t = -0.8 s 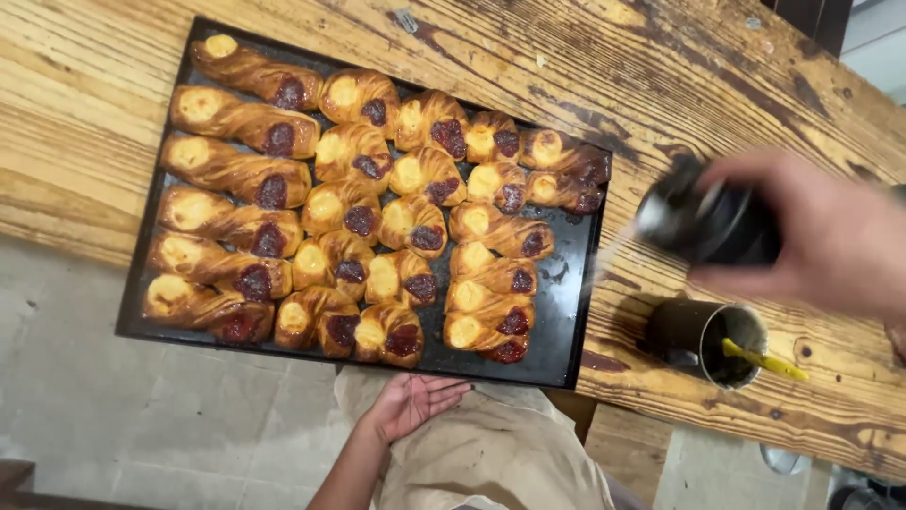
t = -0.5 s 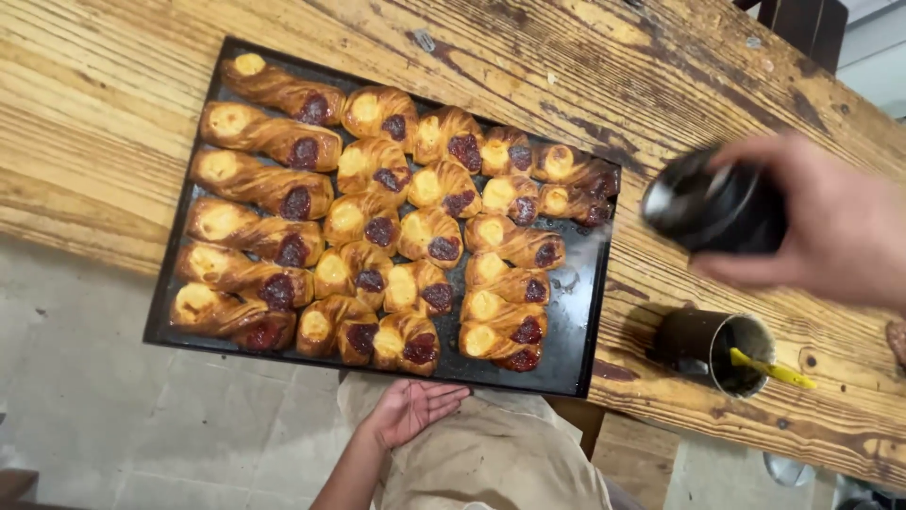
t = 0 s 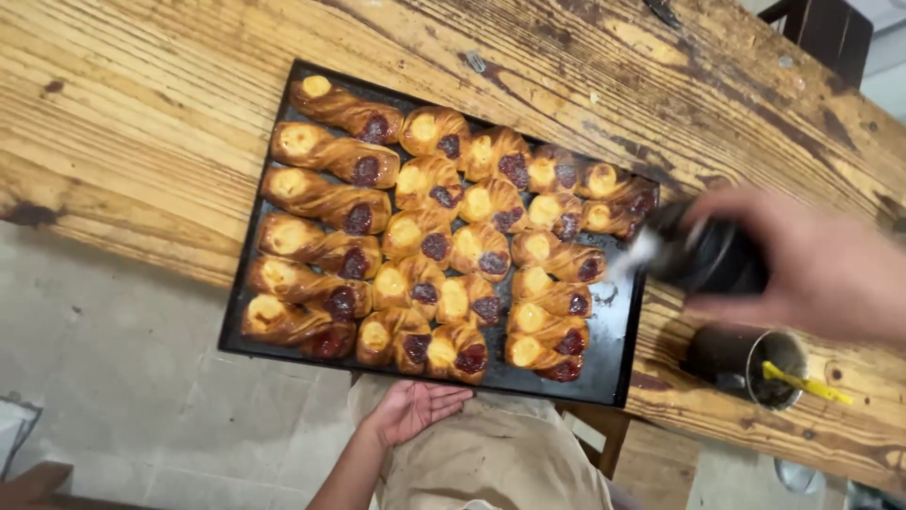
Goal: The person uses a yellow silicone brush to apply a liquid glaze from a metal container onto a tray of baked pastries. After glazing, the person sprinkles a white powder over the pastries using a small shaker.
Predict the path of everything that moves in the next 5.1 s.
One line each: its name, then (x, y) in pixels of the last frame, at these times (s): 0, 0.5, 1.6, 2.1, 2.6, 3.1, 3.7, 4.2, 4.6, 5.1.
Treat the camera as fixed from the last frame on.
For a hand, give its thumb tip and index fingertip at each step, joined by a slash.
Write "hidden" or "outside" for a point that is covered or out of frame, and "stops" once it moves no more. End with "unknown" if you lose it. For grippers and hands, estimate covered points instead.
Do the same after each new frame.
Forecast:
black powder shaker: (701, 252) (636, 257) (471, 216) (373, 165) (680, 130) (840, 444) (714, 424) (745, 401) (768, 360) (752, 372)
left hand: (425, 387)/(462, 393) (393, 370)/(429, 381) (298, 362)/(346, 372) (259, 358)/(307, 364) (129, 333)/(166, 353) (333, 310)/(345, 282) (472, 397)/(481, 399) (499, 413)/(518, 415) (510, 392)/(536, 399) (528, 380)/(563, 407)
right hand: (703, 319)/(698, 211) (653, 300)/(646, 184) (478, 271)/(474, 149) (387, 218)/(369, 86) (620, 218)/(800, 22) (772, 458)/outside (697, 452)/(733, 398) (745, 429)/(731, 364) (763, 408)/(759, 336) (760, 408)/(742, 337)

